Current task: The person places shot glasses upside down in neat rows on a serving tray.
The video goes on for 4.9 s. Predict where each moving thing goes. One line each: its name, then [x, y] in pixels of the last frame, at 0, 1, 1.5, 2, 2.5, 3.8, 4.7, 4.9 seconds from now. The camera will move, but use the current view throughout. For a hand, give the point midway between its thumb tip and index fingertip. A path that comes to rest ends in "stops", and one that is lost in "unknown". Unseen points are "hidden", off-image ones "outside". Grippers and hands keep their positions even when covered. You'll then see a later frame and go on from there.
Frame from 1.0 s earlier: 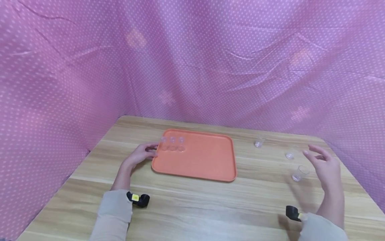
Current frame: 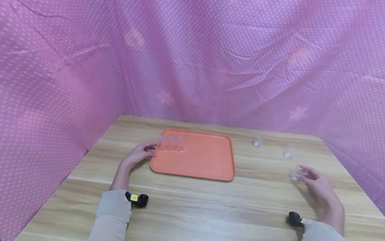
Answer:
clear shot glass: [297, 173] [297, 173] [297, 172] [294, 164] [278, 156] [233, 140] [206, 135] [203, 135]
right hand: [295, 170] [292, 176] [290, 175] [287, 167] [272, 159] [230, 144] [203, 137] [200, 137]

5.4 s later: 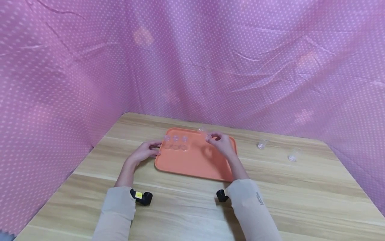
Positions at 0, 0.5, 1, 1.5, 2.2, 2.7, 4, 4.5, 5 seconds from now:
clear shot glass: [204, 134] [202, 138] [194, 142] stops
right hand: [205, 137] [201, 135] [192, 137] [189, 138] [192, 135] [224, 127] [261, 141] [259, 144] [258, 145]

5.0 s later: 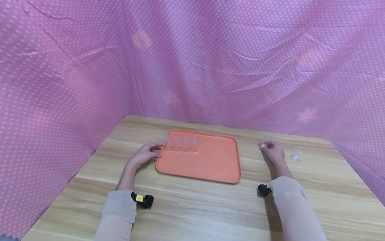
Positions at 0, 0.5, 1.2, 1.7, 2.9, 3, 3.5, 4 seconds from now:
clear shot glass: [265, 143] [264, 143] [263, 142] [257, 137] [225, 131] [222, 131] [217, 132] [215, 130]
right hand: [260, 145] [260, 146] [258, 145] [252, 139] [221, 134] [218, 136] [215, 136] [215, 134]

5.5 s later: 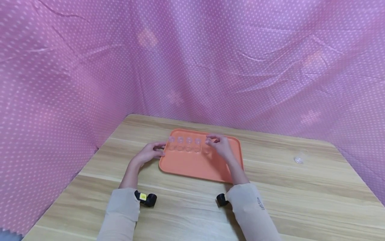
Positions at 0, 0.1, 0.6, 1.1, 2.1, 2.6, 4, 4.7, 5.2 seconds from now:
right hand: [204, 139] [203, 139] [202, 140] [202, 141] [208, 137] [230, 132] [306, 146] [300, 156] [296, 159]

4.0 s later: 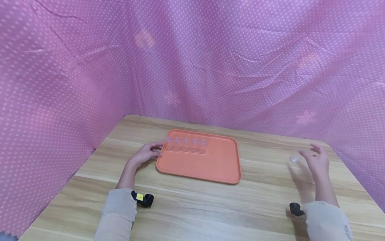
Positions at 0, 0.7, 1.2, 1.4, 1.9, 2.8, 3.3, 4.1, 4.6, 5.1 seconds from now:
clear shot glass: [296, 157] [296, 158] [296, 158] [296, 157] [295, 157] [287, 152] [277, 146] [256, 140] [247, 138] [235, 138]
right hand: [301, 146] [295, 156] [292, 159] [292, 159] [291, 160] [281, 153] [271, 149] [251, 143] [242, 141] [232, 141]

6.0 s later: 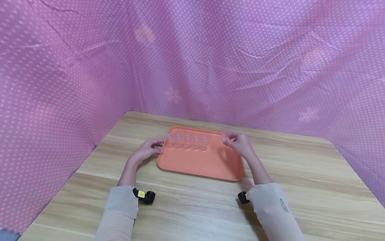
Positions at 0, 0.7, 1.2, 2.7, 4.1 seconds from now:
clear shot glass: [226, 136] [221, 134] [220, 138] [214, 144] [214, 145]
right hand: [222, 140] [222, 138] [220, 135] [210, 139] [212, 138]

